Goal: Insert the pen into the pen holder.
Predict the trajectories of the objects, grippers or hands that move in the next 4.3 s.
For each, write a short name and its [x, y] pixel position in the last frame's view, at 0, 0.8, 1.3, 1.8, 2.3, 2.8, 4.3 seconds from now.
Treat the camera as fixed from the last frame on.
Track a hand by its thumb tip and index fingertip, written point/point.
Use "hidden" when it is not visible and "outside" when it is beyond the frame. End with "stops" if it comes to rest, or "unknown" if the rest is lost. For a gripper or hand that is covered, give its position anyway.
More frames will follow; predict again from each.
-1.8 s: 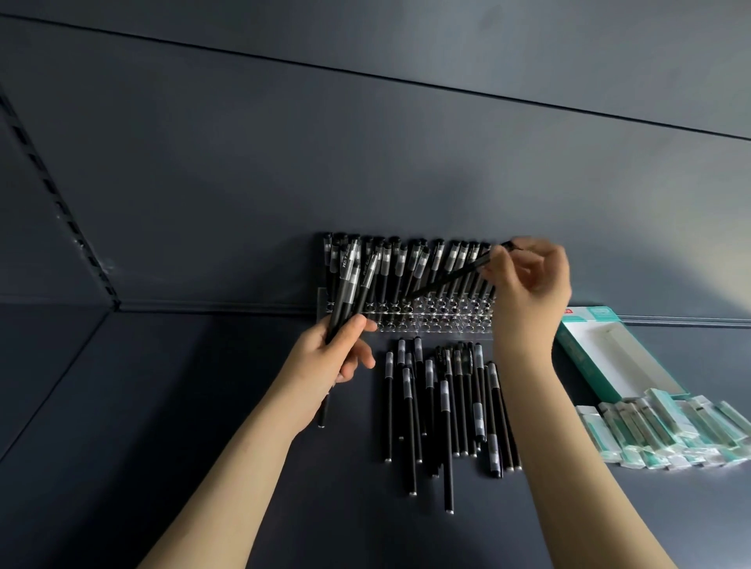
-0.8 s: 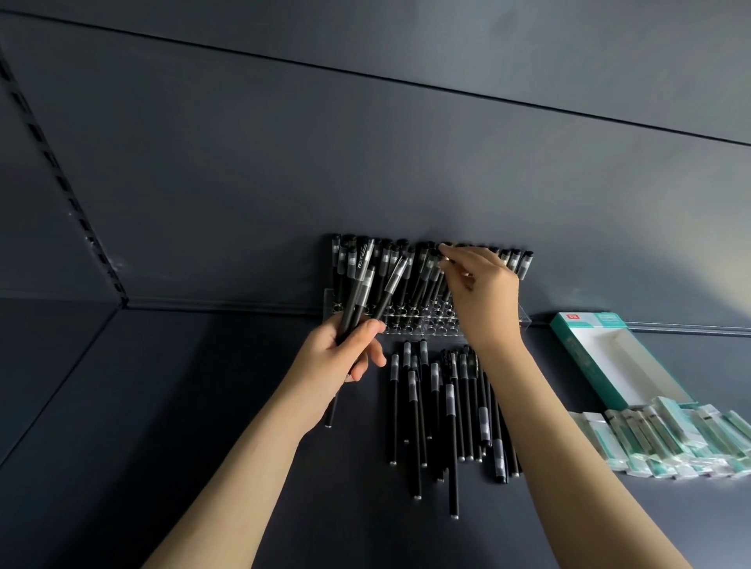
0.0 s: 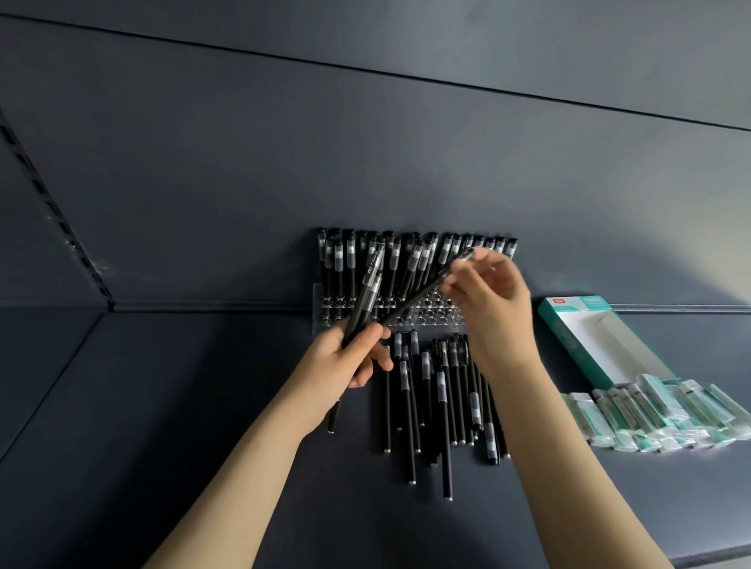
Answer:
bunch of black pens: [358, 319] [354, 314] [356, 316] [359, 311] [369, 315] [363, 314] [385, 315]
black gel pen: [427, 290] [454, 269] [435, 273] [432, 276] hidden hidden hidden
black gel pen: hidden [359, 347] [363, 342] [367, 323] [400, 334] [483, 267] hidden
left hand: [377, 324]/[391, 334] [368, 317]/[384, 326] [369, 323]/[383, 323] [371, 318]/[386, 334] [382, 328]/[398, 342] [372, 321]/[375, 333] [383, 328]/[399, 325]
right hand: [455, 267]/[467, 256] [472, 245]/[492, 236] [447, 247]/[456, 234] [440, 262]/[440, 240] [436, 288]/[439, 288] [522, 237]/[536, 238] [428, 282]/[434, 271]

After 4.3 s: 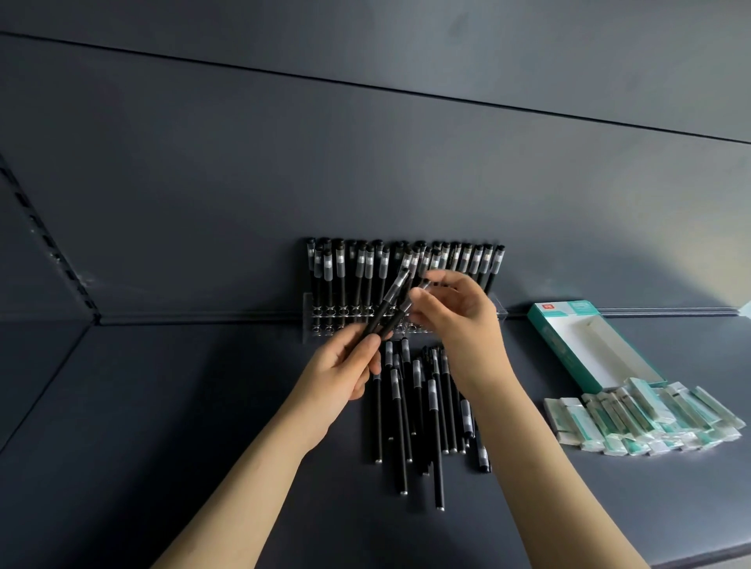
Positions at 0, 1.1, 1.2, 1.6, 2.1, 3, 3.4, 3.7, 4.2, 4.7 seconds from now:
black gel pen: [397, 319] [448, 283] [445, 284] [438, 284] hidden hidden hidden hidden hidden hidden
black gel pen: hidden [367, 311] [365, 311] [379, 308] [451, 297] [460, 285] [451, 287] hidden hidden hidden
bunch of black pens: [406, 413] [406, 413] [406, 413] [406, 413] [406, 413] [406, 413] [406, 413] [409, 410] [404, 405] [378, 393]
left hand: [373, 337]/[389, 334] [353, 324]/[359, 339] [351, 322]/[358, 337] [354, 323]/[374, 337] [404, 314]/[407, 319] [383, 332]/[381, 314] [382, 337]/[379, 318] [420, 384]/[374, 349] [430, 402]/[373, 354] [403, 393]/[348, 383]
right hand: [417, 291]/[422, 280] [460, 268]/[462, 244] [454, 267]/[458, 243] [443, 275]/[442, 255] [478, 273]/[491, 259] [468, 264]/[473, 248] [461, 294]/[467, 268] [439, 370]/[430, 356] [453, 373]/[439, 368] [451, 370]/[438, 370]

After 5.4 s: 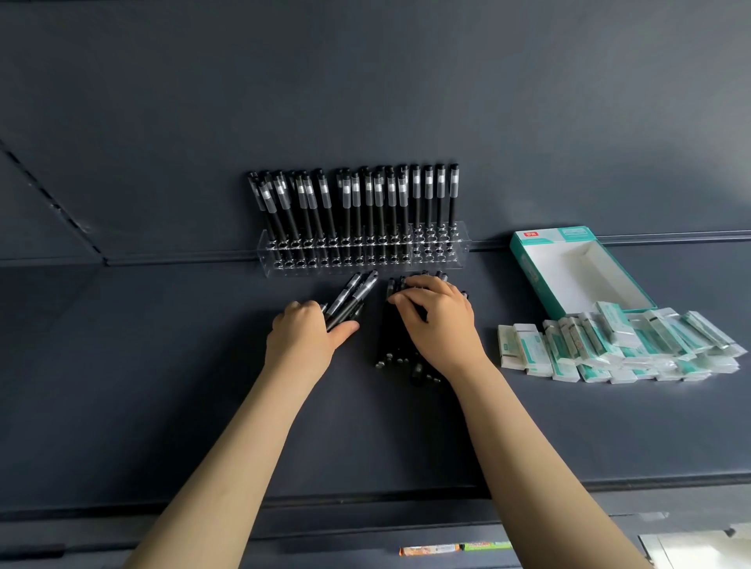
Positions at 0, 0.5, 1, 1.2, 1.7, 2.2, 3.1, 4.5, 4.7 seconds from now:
bunch of black pens: [332, 317] [325, 313] [323, 305] [329, 294] [348, 260] [346, 240] [333, 242] stops
black gel pen: hidden hidden hidden [325, 334] [417, 262] [446, 193] [417, 200] hidden hidden
black gel pen: hidden hidden hidden hidden hidden [376, 232] [360, 246] [443, 191] [438, 197]
left hand: [354, 318]/[315, 321] [346, 317]/[313, 324] [344, 312]/[313, 317] [350, 299]/[332, 315] [375, 264]/[374, 282] [367, 240]/[382, 254] [353, 240]/[376, 255] [357, 243]/[381, 264] [359, 245]/[384, 259]
right hand: [400, 296]/[393, 297] [401, 297]/[394, 297] [403, 294]/[399, 295] [392, 290]/[391, 281] [458, 230]/[466, 220] [472, 170]/[478, 157] [424, 182]/[422, 158] [462, 163]/[469, 154] [447, 168]/[456, 159]

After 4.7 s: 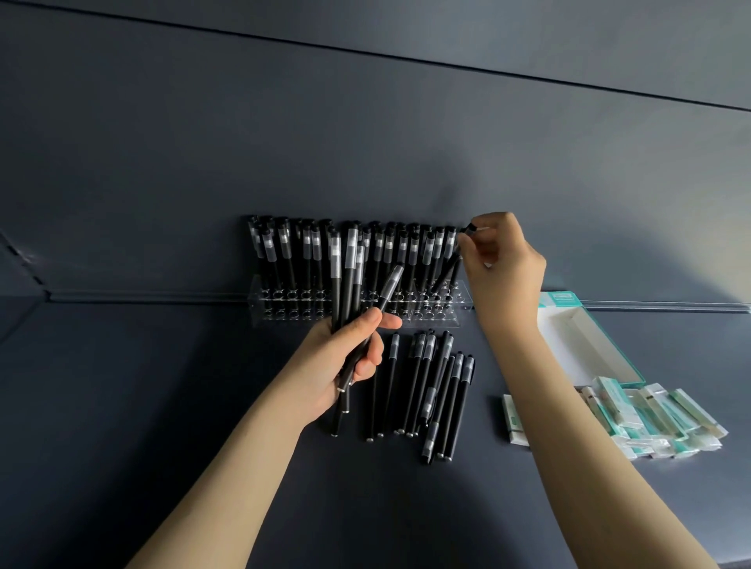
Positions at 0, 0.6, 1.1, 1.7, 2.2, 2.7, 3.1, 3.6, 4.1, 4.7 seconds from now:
bunch of black pens: [350, 312] [353, 314] [354, 316] [356, 320] [355, 318] [355, 318] [360, 322] [367, 340] [365, 336] [364, 327]
black gel pen: [371, 327] [375, 326] [381, 325] [468, 265] [473, 259] [453, 270] [442, 274] hidden hidden hidden
black gel pen: hidden hidden hidden hidden hidden hidden hidden [391, 307] [505, 250] [469, 269]
left hand: [377, 312]/[399, 326] [380, 312]/[402, 328] [383, 311]/[407, 329] [384, 315]/[397, 332] [385, 321]/[388, 322] [383, 314]/[399, 316] [385, 317]/[403, 326] [402, 338]/[417, 352] [393, 325]/[410, 333] [383, 324]/[400, 320]
right hand: [465, 236]/[474, 228] [443, 246]/[452, 223] [419, 267]/[403, 283] [505, 246]/[523, 240] [496, 240]/[506, 226] [460, 251]/[467, 237] [447, 248]/[447, 234] [408, 270]/[408, 268] [543, 237]/[550, 216] [485, 252]/[481, 229]

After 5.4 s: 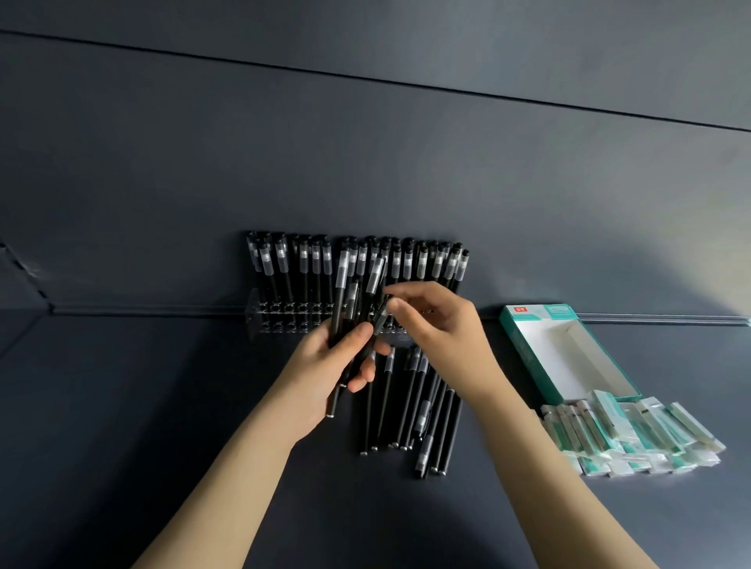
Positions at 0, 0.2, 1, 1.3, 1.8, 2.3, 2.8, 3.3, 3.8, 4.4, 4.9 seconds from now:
bunch of black pens: [351, 326] [333, 315] [200, 286] [201, 287] [197, 285] [206, 293] [201, 295] [198, 286] [225, 294] hidden hidden
black gel pen: [372, 340] [360, 324] [261, 272] [251, 278] hidden hidden hidden hidden hidden hidden hidden
black gel pen: hidden hidden [222, 264] [225, 265] [223, 262] [297, 269] [269, 276] [265, 285] hidden hidden hidden
black gel pen: hidden hidden hidden hidden hidden hidden [212, 302] [212, 283] [251, 300] [292, 273] [273, 286]
black gel pen: hidden hidden hidden hidden hidden hidden hidden hidden hidden [220, 282] [232, 270]
left hand: [370, 324]/[380, 323] [352, 312]/[365, 313] [212, 281]/[228, 289] [212, 276]/[231, 284] [203, 271]/[231, 287] [220, 282]/[241, 305] [214, 289]/[225, 294] [208, 279]/[227, 283] [237, 294]/[260, 311] [212, 287]/[216, 303] [214, 287]/[230, 291]
right hand: [392, 300]/[386, 291] [378, 285]/[375, 279] [280, 247]/[285, 246] [259, 252]/[262, 239] [251, 240]/[256, 213] [335, 240]/[345, 230] [293, 248]/[294, 234] [270, 260]/[276, 234] [278, 269]/[282, 255] [318, 244]/[321, 233] [279, 256]/[280, 236]

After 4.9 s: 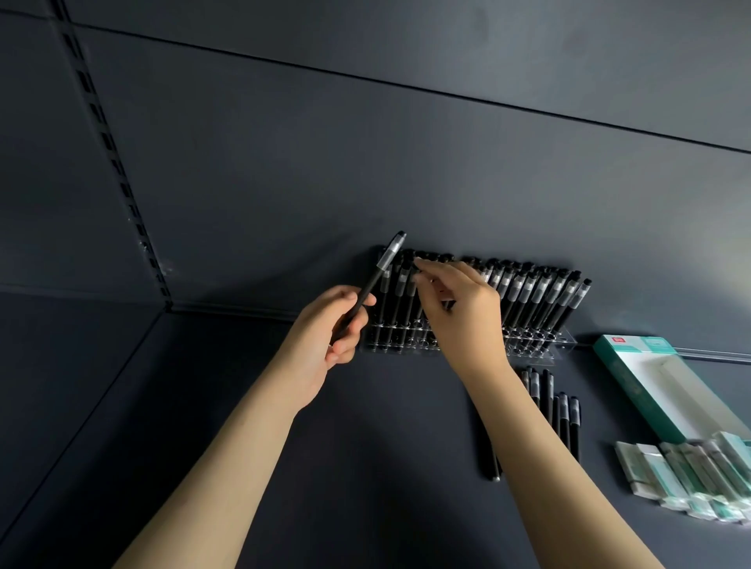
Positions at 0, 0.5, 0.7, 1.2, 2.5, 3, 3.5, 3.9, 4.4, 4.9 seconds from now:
black gel pen: [371, 285] [448, 299] [469, 298] [427, 307] hidden hidden hidden hidden hidden hidden
bunch of black pens: [544, 415] [544, 415] [544, 415] [544, 415] [588, 425] [566, 420] [585, 430] [610, 440] [606, 445] [574, 430]
black gel pen: hidden hidden hidden hidden hidden hidden [555, 406] [566, 410] [571, 409] [604, 361]
left hand: [350, 300]/[370, 305] [383, 330]/[385, 326] [371, 344]/[378, 328] [375, 342]/[376, 334] [566, 444]/[501, 364] [553, 423]/[485, 391] [553, 421]/[511, 421] [556, 434]/[532, 433] [557, 440]/[526, 430] [530, 413]/[520, 415]
right hand: [420, 274]/[419, 255] [476, 275]/[497, 266] [490, 269]/[512, 263] [434, 283]/[436, 267] [584, 419]/[557, 392] [622, 387]/[614, 372] [585, 396]/[572, 371] [593, 389]/[595, 378] [602, 386]/[606, 377] [634, 363]/[664, 378]

